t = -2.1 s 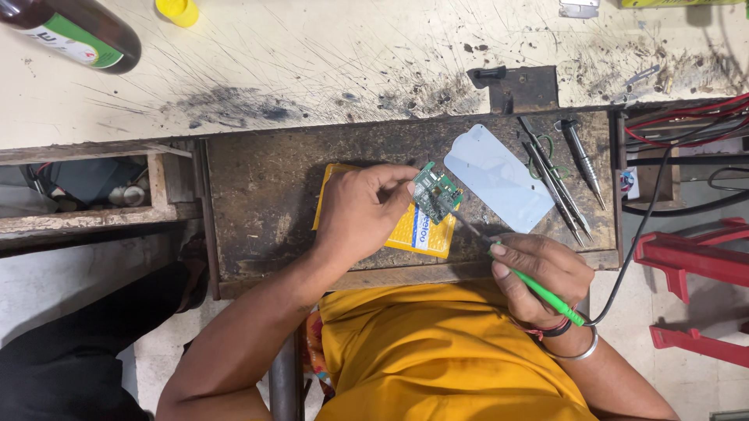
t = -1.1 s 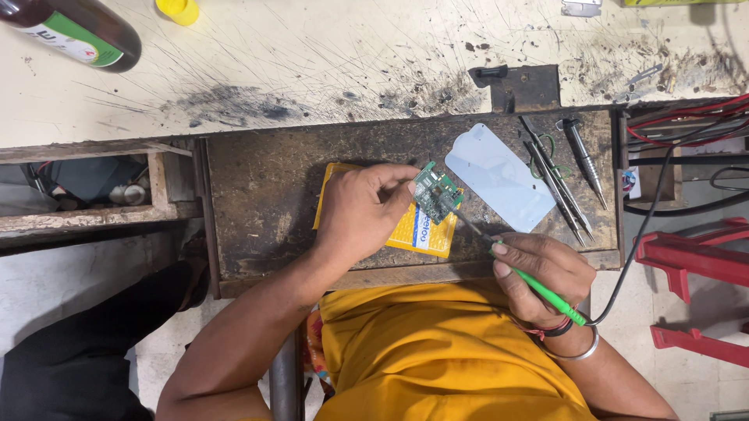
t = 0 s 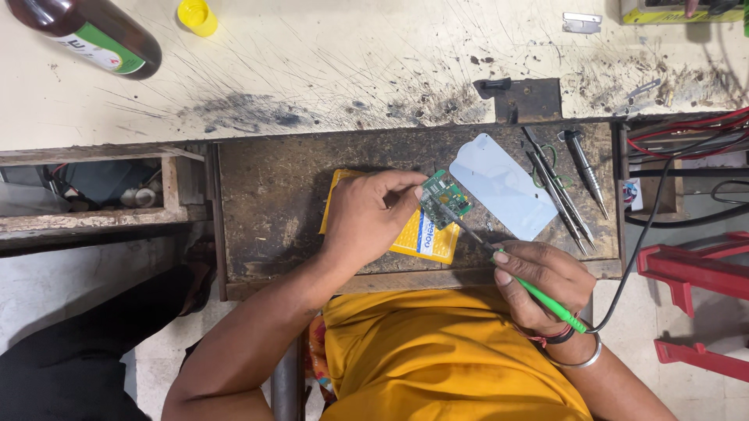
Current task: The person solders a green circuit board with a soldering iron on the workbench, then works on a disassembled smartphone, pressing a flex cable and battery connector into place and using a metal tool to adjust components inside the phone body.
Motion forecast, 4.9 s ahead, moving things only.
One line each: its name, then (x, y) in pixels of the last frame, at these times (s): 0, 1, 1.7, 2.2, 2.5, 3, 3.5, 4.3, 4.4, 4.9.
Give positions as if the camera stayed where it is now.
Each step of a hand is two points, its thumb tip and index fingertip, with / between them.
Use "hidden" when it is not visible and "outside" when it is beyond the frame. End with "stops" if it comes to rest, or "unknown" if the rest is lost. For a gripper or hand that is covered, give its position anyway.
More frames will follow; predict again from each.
green-handled soldering iron: (518, 278) (745, 232) (541, 253) (538, 255) (541, 256) (552, 256) (553, 253) (552, 257) stops
green circuit board: (444, 199) (445, 203) (439, 208) (459, 198) (461, 200) (460, 203) (470, 207) (440, 215) (440, 219) (444, 220)
flat yellow Meetoo box: (392, 218) (392, 218) (392, 218) (407, 204) (409, 204) (407, 205) (409, 205) (399, 214) stops
left hand: (422, 190)/(424, 176) (423, 187)/(425, 176) (389, 270)/(423, 168) (423, 254)/(445, 162) (430, 255)/(447, 161) (429, 240)/(444, 160) (445, 245)/(455, 167) (415, 232)/(433, 171) (412, 245)/(429, 175) (420, 242)/(439, 175)
right hand: (502, 266)/(502, 254) (697, 250)/(696, 215) (535, 253)/(537, 238) (535, 254)/(539, 239) (537, 257)/(543, 243) (553, 258)/(559, 245) (555, 258)/(563, 245) (549, 260)/(552, 244) (543, 261)/(544, 246) (543, 258)/(545, 247)

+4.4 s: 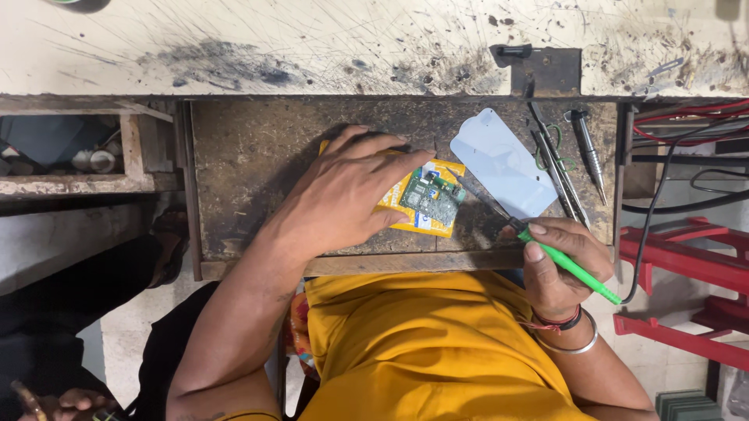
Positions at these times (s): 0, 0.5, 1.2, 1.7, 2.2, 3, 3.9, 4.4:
green-handled soldering iron: (536, 240) (540, 243) (518, 246) (517, 245) (516, 245) stops
left hand: (401, 222)/(424, 150) (409, 220)/(434, 150) (395, 221)/(418, 164) (398, 211)/(421, 161) (394, 208)/(420, 160) stops
right hand: (533, 244)/(535, 228) (534, 240)/(535, 229) (505, 237)/(505, 227) (505, 236)/(504, 228) (505, 236)/(504, 227) (501, 238)/(500, 232) (499, 235)/(497, 229) (504, 226)/(501, 222)

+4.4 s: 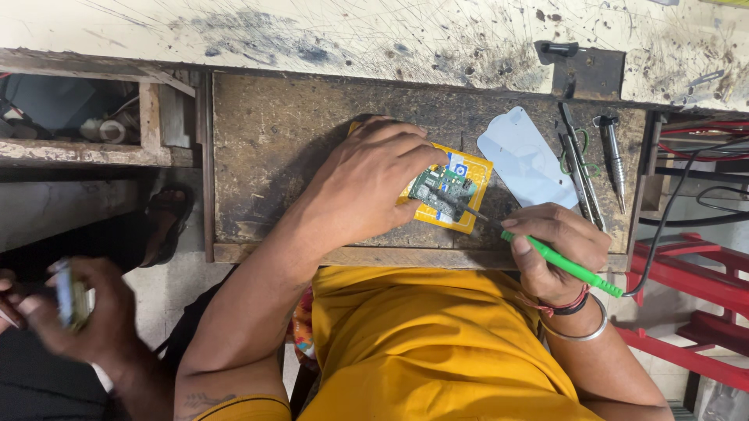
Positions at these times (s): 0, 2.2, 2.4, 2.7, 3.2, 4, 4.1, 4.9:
green circuit board: (444, 191) (401, 178) (423, 181) (433, 188) (448, 197) outside stops
flat yellow Meetoo box: (419, 179) (419, 179) (419, 179) (419, 179) (419, 179) (419, 179) (381, 163) (355, 153)
left hand: (406, 201)/(436, 154) (358, 194)/(379, 145) (377, 212)/(400, 147) (388, 218)/(412, 156) (397, 209)/(418, 159) (321, 76)/(327, 37) (322, 111)/(333, 84) (344, 176)/(364, 164)

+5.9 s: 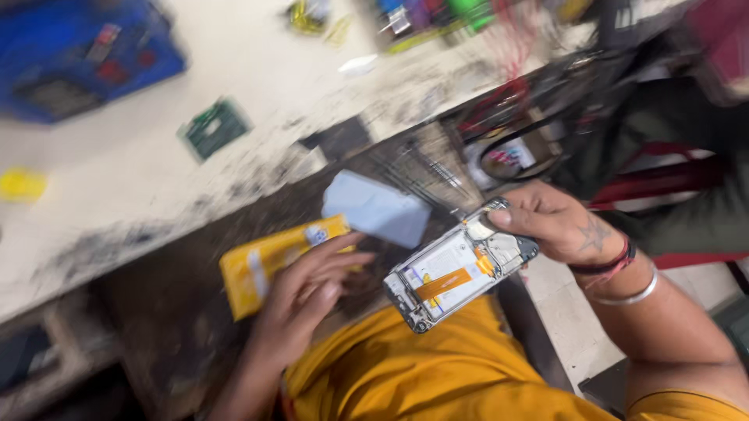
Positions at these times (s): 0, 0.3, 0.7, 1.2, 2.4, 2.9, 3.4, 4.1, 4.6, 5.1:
disassembled smartphone: (459, 267) (335, 263) (240, 242) (261, 262) (297, 258) (304, 253) (310, 251) stops
left hand: (334, 287)/(347, 246) (387, 273)/(406, 262) (327, 236)/(338, 213) (301, 285)/(299, 250) (265, 317)/(230, 277) (251, 269)/(236, 231) (259, 264)/(244, 228) (268, 261)/(254, 227) (268, 269)/(255, 236) (266, 271)/(251, 242)
right hand: (499, 214)/(489, 238) (400, 158)/(384, 187) (416, 255)/(402, 247) (528, 206)/(517, 198) (347, 287)/(309, 234) (356, 302)/(348, 235) (657, 140)/(680, 119) outside outside outside

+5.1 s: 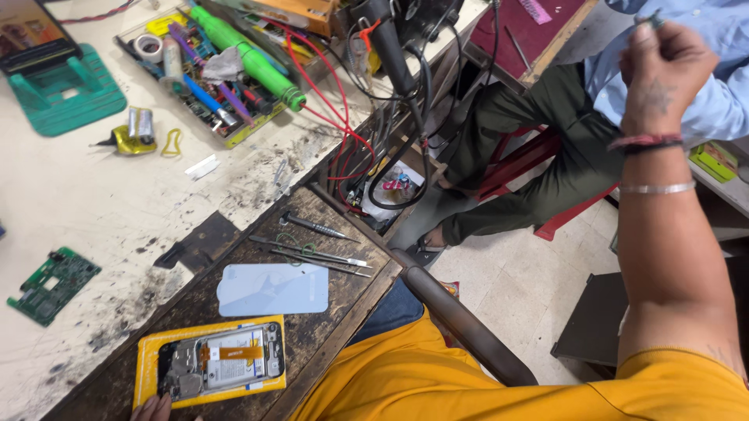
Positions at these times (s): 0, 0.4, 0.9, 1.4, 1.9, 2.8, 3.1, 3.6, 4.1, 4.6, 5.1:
disassembled smartphone: (219, 361) (219, 361) (236, 353) (252, 348) stops
small blue-green charging sub-board: (650, 20) (442, 183) (355, 294) (325, 324) (320, 323) (313, 318) (308, 320) (304, 326) (308, 329) stops
left hand: (202, 394)/(173, 369) (217, 414)/(189, 390) (272, 391)/(229, 346) (296, 379)/(268, 304) (298, 377)/(269, 307) (300, 373)/(273, 302) (299, 374)/(272, 303) (297, 373)/(270, 304) (298, 373)/(270, 303) (297, 374)/(269, 303) (294, 375)/(275, 306)
right hand: (635, 22)/(642, 12) (448, 190)/(441, 168) (371, 313)/(345, 284) (340, 343)/(318, 305) (334, 340)/(306, 306) (352, 327)/(323, 321) (343, 331)/(316, 323) (337, 337)/(305, 329) (334, 324)/(308, 323) (349, 330)/(306, 324) (323, 319)/(305, 300)

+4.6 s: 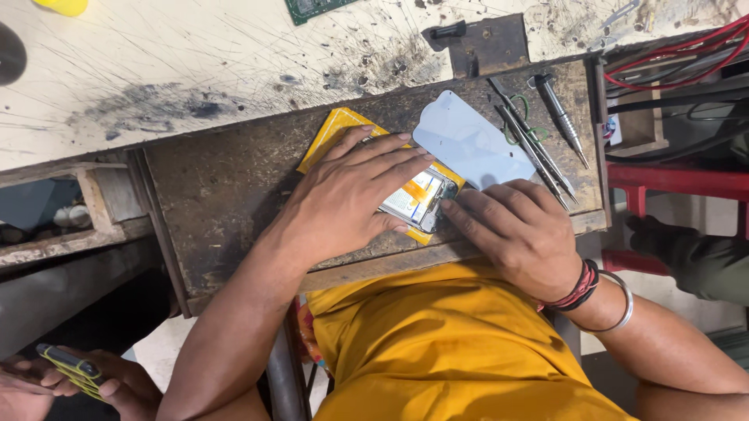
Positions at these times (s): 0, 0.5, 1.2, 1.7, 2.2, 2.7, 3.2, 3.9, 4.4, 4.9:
disassembled smartphone: (398, 185) (403, 188) (427, 194) (456, 110) (420, 106) (414, 102) (421, 105) (422, 105) (421, 105) (407, 127)
small blue-green charging sub-board: (438, 206) (442, 210) (464, 229) (480, 197) (450, 192) (446, 181) (444, 185) (442, 185) (447, 183) (442, 203)
left hand: (403, 231)/(427, 155) (401, 230)/(433, 162) (417, 247)/(447, 179) (443, 208)/(424, 156) (445, 195)/(440, 164) (437, 183)/(433, 149) (440, 184)/(434, 148) (447, 188)/(439, 142) (438, 180)/(441, 143) (426, 174)/(427, 114)
right hand: (479, 233)/(447, 199) (465, 207)/(463, 177) (480, 222)/(454, 202) (498, 193)/(476, 166) (461, 196)/(449, 169) (463, 195)/(482, 154) (463, 189)/(460, 170) (487, 191)/(454, 172) (491, 184)/(461, 164) (477, 191)/(462, 182)

